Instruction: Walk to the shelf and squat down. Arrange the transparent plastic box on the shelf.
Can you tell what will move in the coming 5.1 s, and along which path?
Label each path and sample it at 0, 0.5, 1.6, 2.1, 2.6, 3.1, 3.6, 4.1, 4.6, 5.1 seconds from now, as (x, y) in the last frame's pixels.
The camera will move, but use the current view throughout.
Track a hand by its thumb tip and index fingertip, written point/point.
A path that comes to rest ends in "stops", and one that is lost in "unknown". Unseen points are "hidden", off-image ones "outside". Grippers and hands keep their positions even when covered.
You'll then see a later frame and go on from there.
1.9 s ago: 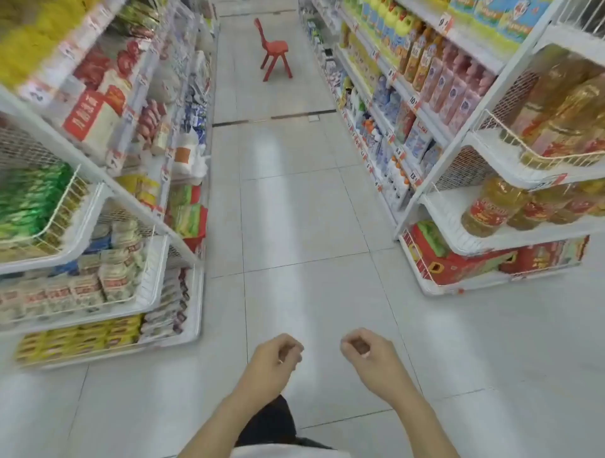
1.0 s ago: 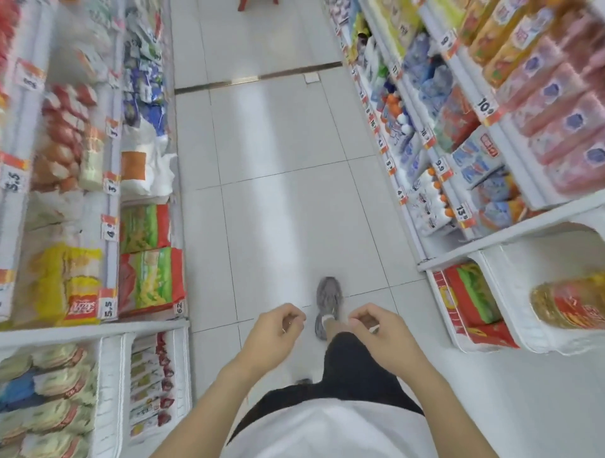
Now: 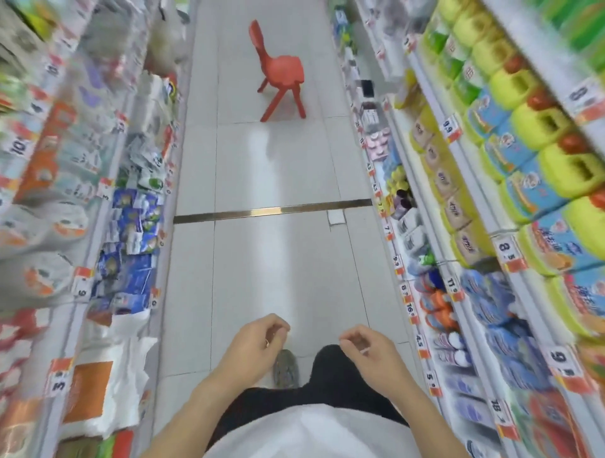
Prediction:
left hand: (283, 332)/(289, 336) (307, 138)/(310, 143) outside outside outside outside (367, 9)/(371, 10) (372, 15)/(377, 12) (371, 12)/(380, 2) outside
right hand: (341, 342)/(339, 344) (342, 147)/(340, 148) outside outside outside outside (365, 15)/(365, 16) (368, 15)/(377, 11) (374, 14)/(385, 9) outside/(378, 1)

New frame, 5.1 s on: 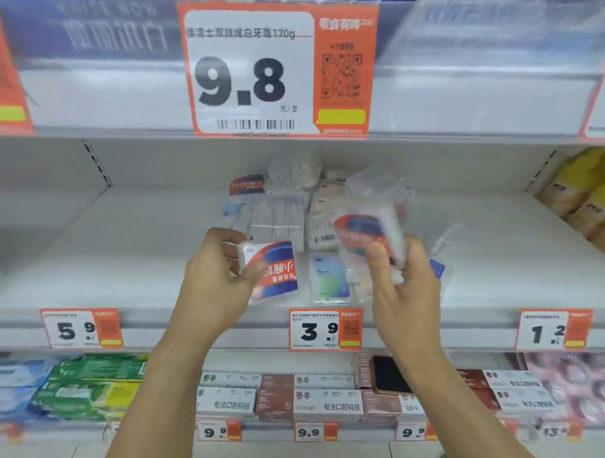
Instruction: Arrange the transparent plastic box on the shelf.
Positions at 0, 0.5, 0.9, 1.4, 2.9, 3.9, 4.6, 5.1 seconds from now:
clear floss box with red and blue label: (269, 270) (368, 272) (487, 273) (533, 282) (525, 280) stops
clear floss box with red and blue label: (367, 233) (455, 238) (563, 275) (580, 277) stops
clear floss box with red and blue label: (435, 272) (435, 272) (435, 272) (435, 272) (435, 272) (415, 275) (433, 263) (557, 264)
wrapped clear box with purple label: (278, 221) (278, 221) (278, 221) (278, 221) (278, 221) (258, 224) (365, 255) (412, 257)
clear box with pink and yellow label: (381, 270) (381, 270) (381, 270) (381, 270) (319, 270) (334, 267) stops
left hand: (268, 257)/(245, 237) (369, 252)/(354, 233) (508, 265)/(476, 238) (531, 275)/(497, 271) (297, 247)/(293, 277) (242, 232)/(240, 215) (361, 264)/(354, 244) (423, 273)/(400, 234)
right hand: (375, 241)/(374, 251) (482, 239)/(469, 260) outside outside (318, 274)/(328, 239) (408, 288)/(422, 264) (437, 277)/(438, 263) (522, 276)/(530, 261)

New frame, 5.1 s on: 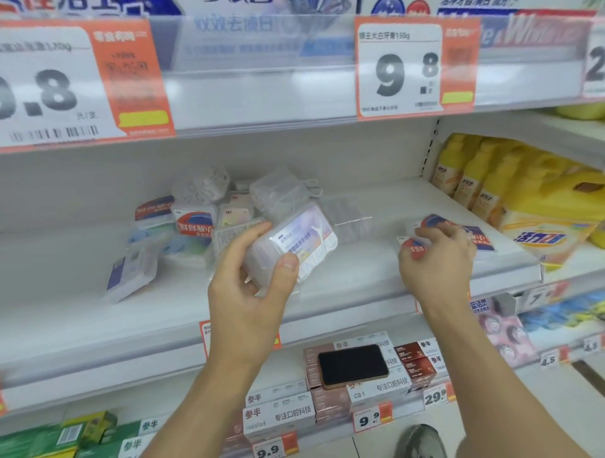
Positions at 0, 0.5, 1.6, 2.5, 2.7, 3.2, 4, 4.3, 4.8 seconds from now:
clear floss box with red and blue label: (432, 229) (447, 228) stops
clear floss box with red and blue label: (131, 272) (131, 272) (122, 274) (234, 219) (234, 219) (243, 213) (500, 206) (496, 216) (499, 225)
clear floss box with red and blue label: (155, 210) (155, 210) (155, 210) (155, 210) (154, 206) (130, 190) (403, 231) (420, 238) (420, 241)
wrapped clear box with purple label: (294, 244) (234, 272) outside stops
left hand: (290, 254)/(278, 225) (191, 279)/(200, 240) outside (121, 229)/(103, 210) (147, 202)/(127, 190) (126, 180)/(108, 172) (416, 225)/(394, 217) (421, 226)/(398, 220) (423, 246)/(399, 227)
right hand: (408, 246)/(415, 232) (241, 296)/(248, 235) (115, 294)/(119, 271) (244, 229)/(241, 201) (246, 231)/(243, 203) (253, 234)/(259, 201) (481, 215)/(517, 178) (499, 220)/(527, 213) (465, 236)/(473, 235)

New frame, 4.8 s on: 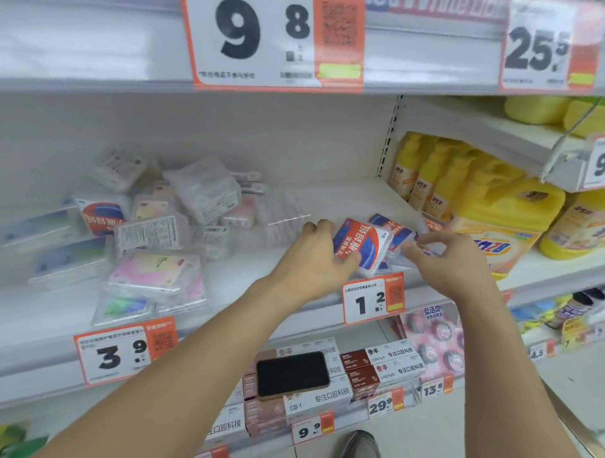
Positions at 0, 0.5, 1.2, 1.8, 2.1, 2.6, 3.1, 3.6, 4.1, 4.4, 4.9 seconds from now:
clear floss box with red and blue label: (101, 214) (101, 214) (101, 214) (101, 214) (101, 214) (101, 214) (101, 214) (101, 216) (76, 219) (45, 196) (308, 212)
wrapped clear box with purple label: (285, 217) (285, 217) (285, 217) (285, 217) (285, 217) (278, 208) (118, 256) outside outside outside outside
clear box with pink and yellow label: (151, 274) (114, 277) (59, 282) (71, 285) (65, 285) (75, 285) (54, 293) (32, 302) stops
clear box with pink label and barcode back: (151, 233) (151, 233) (151, 233) (159, 225) (147, 252) (147, 252) hidden hidden hidden hidden (152, 246)
left hand: (355, 252)/(335, 230) (220, 260)/(218, 248) (83, 284)/(65, 269) (57, 282)/(53, 278) (71, 297)/(44, 263) (44, 250)/(60, 272) (66, 244)/(97, 221) outside outside outside (140, 272)/(151, 236)
right hand: (403, 243)/(413, 242) (324, 231)/(320, 218) (129, 308)/(149, 240) (181, 238)/(160, 206) (188, 255)/(162, 230) (260, 202)/(282, 186) (75, 267)/(133, 205) (85, 228)/(94, 188) (47, 215)/(42, 194) outside/(7, 144) (314, 218)/(327, 210)

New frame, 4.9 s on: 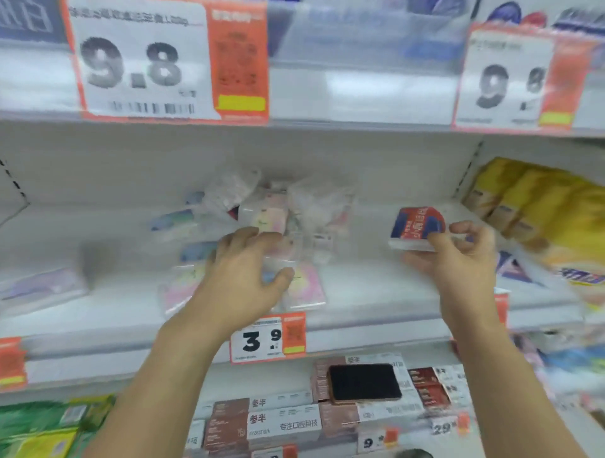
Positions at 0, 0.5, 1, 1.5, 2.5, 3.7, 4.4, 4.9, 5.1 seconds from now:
clear floss box with red and blue label: (418, 228) (448, 234) (438, 232) (395, 219) stops
wrapped clear box with purple label: (320, 200) (320, 200) (320, 200) (320, 200) (298, 197) outside outside outside outside
wrapped clear box of white floss picks: (230, 188) (230, 188) (230, 188) (230, 188) (230, 188) (140, 179) (30, 236) (51, 242) (51, 242)
clear box with pink label and barcode back: (282, 247) (297, 254) (298, 254) (299, 254) (261, 263) stops
left hand: (291, 269)/(283, 239) (316, 267)/(309, 234) (314, 261)/(306, 232) (315, 258)/(306, 232) (283, 281)/(260, 238) outside outside outside (77, 221)/(91, 223)
right hand: (435, 234)/(453, 227) (453, 234)/(472, 224) (480, 221)/(511, 213) (474, 250)/(501, 238) (293, 189)/(313, 189) (120, 178)/(148, 123) outside/(41, 234) (87, 207)/(109, 188) (202, 200)/(219, 193)

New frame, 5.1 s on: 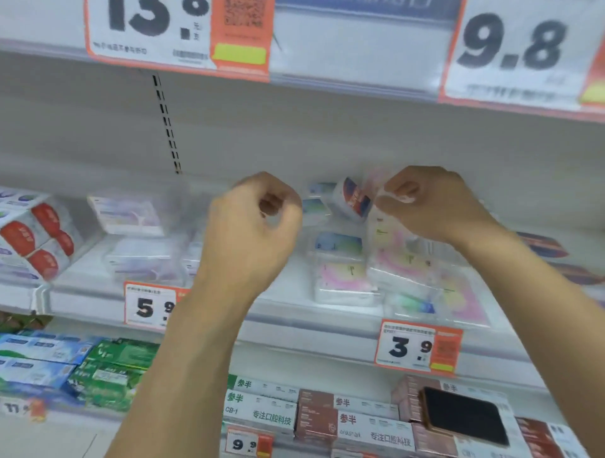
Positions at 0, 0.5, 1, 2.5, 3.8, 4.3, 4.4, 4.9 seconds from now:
clear floss box with red and blue label: (353, 197) (353, 197) (343, 193) (383, 234) (531, 251) (575, 281) (579, 278) (597, 285)
clear floss box with red and blue label: (423, 256) (423, 256) (423, 256) (434, 259) outside outside outside outside
clear box with pink label and barcode back: (405, 269) (408, 265) (381, 260) (397, 271) stops
left hand: (290, 198)/(299, 202) (439, 287)/(418, 243) (402, 280)/(379, 234) (397, 219)/(380, 213) (560, 248)/(541, 233) (591, 268)/(555, 259) (599, 261)/(558, 252) (604, 252)/(567, 245)
right hand: (374, 194)/(382, 189) (436, 263)/(436, 241) (356, 202)/(329, 169) (445, 262)/(445, 253) outside outside outside outside

